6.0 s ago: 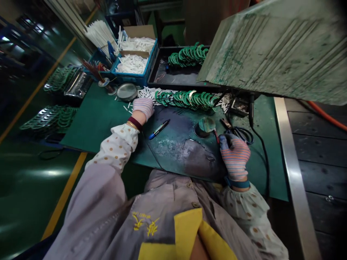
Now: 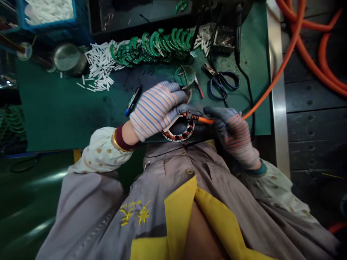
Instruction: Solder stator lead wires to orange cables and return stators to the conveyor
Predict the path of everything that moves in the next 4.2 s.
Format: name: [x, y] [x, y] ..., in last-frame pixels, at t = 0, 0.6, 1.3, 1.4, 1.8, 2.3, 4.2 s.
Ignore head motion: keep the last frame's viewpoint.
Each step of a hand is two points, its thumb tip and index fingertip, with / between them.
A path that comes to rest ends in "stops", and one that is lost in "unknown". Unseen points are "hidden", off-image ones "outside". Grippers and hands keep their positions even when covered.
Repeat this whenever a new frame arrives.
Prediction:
copper-wound stator with orange cable: [178, 125] [175, 118] [179, 118] [179, 119] [178, 119] [177, 121] [176, 122]
short white insulating sleeve: hidden [155, 77] [173, 80] [175, 80] [185, 83] [183, 83] hidden
left hand: [194, 105]/[185, 103] [174, 68]/[169, 82] [184, 77]/[176, 80] [188, 78]/[177, 81] [202, 81]/[180, 88] [201, 84]/[183, 94] [191, 101]/[189, 101]
right hand: [206, 119]/[198, 112] [179, 88]/[190, 105] [183, 81]/[187, 102] [182, 83]/[185, 102] [182, 99]/[180, 105] [182, 100]/[181, 110] unknown

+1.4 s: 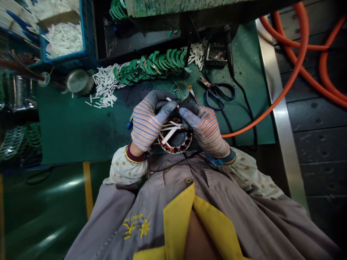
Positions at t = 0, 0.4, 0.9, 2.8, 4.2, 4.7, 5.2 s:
black soldering iron: [229, 49] [229, 49] [229, 49] hidden hidden [208, 126] [213, 125]
short white insulating sleeve: [170, 100] [179, 102] [178, 102] hidden hidden hidden hidden
left hand: [180, 99]/[172, 100] [193, 102]/[176, 106] [193, 103]/[179, 110] [187, 116]/[186, 115] [181, 104]/[180, 101] [179, 108]/[176, 103] [178, 106]/[173, 104]
right hand: [174, 106]/[181, 118] [176, 118]/[177, 120] [177, 117]/[178, 124] unknown

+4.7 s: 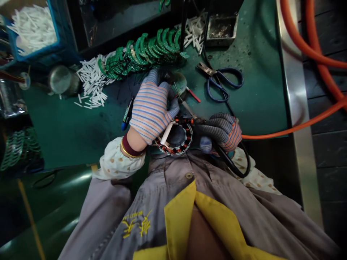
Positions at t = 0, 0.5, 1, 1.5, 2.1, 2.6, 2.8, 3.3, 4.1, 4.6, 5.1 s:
black soldering iron: [209, 134] [218, 131] [208, 114] [201, 107] [202, 107] [211, 137] [210, 135] [209, 138] [196, 115] [198, 115] [208, 135]
left hand: [176, 104]/[172, 98] [175, 102]/[168, 100] [175, 102]/[168, 100] [176, 100]/[170, 101] [177, 97]/[171, 99] [177, 95]/[170, 98] [176, 94]/[170, 98] [176, 94]/[171, 97] [175, 93]/[174, 96] [176, 98]/[176, 96] [175, 99]/[170, 100]
right hand: [199, 133]/[189, 127] [204, 136]/[189, 127] [192, 111]/[182, 96] [188, 100]/[180, 87] [188, 96]/[183, 86] [193, 131]/[183, 127] [190, 131]/[183, 125] [189, 137]/[184, 124] [188, 104]/[184, 91] [184, 107]/[181, 91] [199, 140]/[194, 127]

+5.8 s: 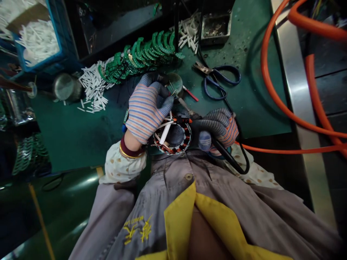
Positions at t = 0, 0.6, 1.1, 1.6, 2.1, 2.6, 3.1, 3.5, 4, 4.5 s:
black soldering iron: [207, 132] [192, 108] [194, 111] [207, 132] [195, 109] [205, 131] [206, 131] [207, 128] stops
left hand: [171, 100]/[167, 100] [171, 97]/[167, 99] [176, 95]/[171, 97] [168, 94]/[168, 96] [172, 96]/[168, 95] [168, 97]/[166, 96] [168, 94]/[166, 97] [167, 92]/[165, 97] [165, 95]/[163, 94] [167, 95]/[164, 93]
right hand: [190, 133]/[189, 127] [180, 102]/[177, 90] [177, 104]/[176, 94] [195, 136]/[186, 125] [182, 104]/[177, 91] [196, 134]/[187, 124] [196, 133]/[186, 125] [198, 131]/[187, 122] stops

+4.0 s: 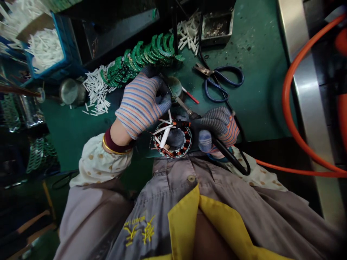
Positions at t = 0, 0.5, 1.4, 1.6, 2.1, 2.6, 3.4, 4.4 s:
black soldering iron: [207, 132] [209, 132] [193, 109] [206, 128] [201, 129] [208, 127] [218, 114] [208, 122]
left hand: [165, 99]/[163, 97] [167, 99]/[164, 97] [168, 93]/[164, 96] [168, 94]/[165, 95] [169, 92]/[166, 90] [163, 90]/[162, 90] [162, 92]/[159, 93] [165, 97]/[164, 99]
right hand: [199, 137]/[187, 125] [198, 134]/[188, 127] [177, 102]/[176, 91] [193, 126]/[185, 118] [195, 128]/[185, 120] [198, 125]/[185, 120] [199, 119]/[187, 119] [202, 125]/[189, 123]

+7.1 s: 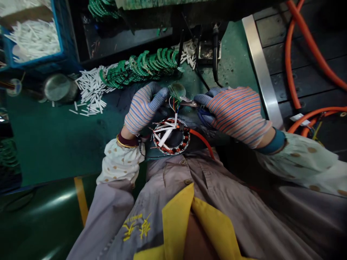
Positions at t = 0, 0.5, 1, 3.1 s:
copper-wound stator with orange cable: [172, 136] [171, 136] [171, 135] [344, 101]
blue-handled scissors: [203, 110] [198, 108] [203, 106] [191, 102]
curved green circuit board: [173, 95] [172, 95] [174, 104] hidden
left hand: [171, 85]/[161, 102] [170, 88]/[164, 100] [173, 89]/[170, 97] unknown
right hand: [203, 112]/[198, 102] [192, 108]/[195, 108] [185, 112]/[181, 107] outside

